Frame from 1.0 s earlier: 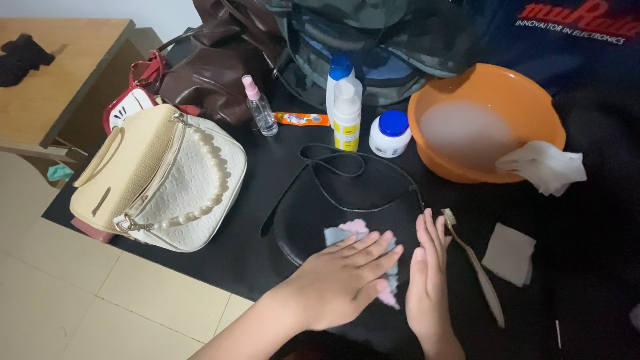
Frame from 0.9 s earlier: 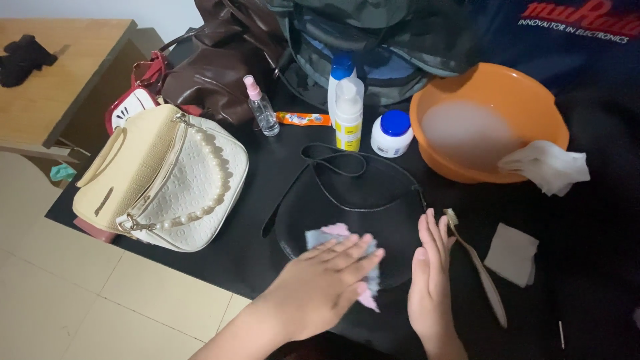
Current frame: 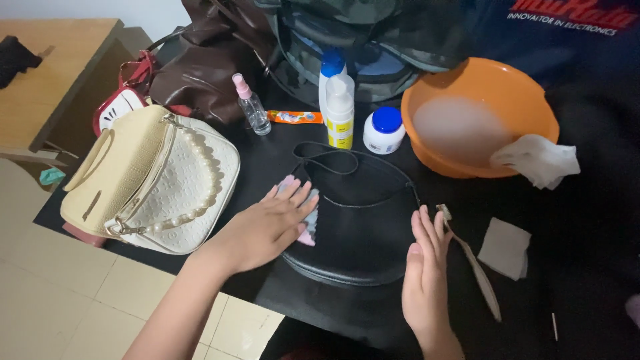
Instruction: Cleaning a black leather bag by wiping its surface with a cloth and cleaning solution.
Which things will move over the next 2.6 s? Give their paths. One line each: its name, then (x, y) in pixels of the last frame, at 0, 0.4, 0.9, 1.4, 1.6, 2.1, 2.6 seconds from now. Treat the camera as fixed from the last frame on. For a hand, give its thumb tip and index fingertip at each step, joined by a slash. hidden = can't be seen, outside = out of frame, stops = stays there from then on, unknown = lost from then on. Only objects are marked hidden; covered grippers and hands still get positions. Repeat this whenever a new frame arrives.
pink and blue-grey cloth: (297, 210) (300, 249) (328, 234) (342, 261) (359, 245) (394, 216) (381, 252)
left hand: (303, 228)/(317, 198) (320, 274)/(332, 240) (356, 252)/(359, 217) (373, 281)/(374, 243) (393, 262)/(390, 225) (426, 221)/(425, 193) (410, 283)/(424, 245)
right hand: (416, 249)/(414, 214) (417, 249)/(416, 215) (417, 250)/(415, 215) (419, 248)/(418, 215) (425, 247)/(418, 216) (429, 246)/(444, 213) (442, 257)/(436, 217)

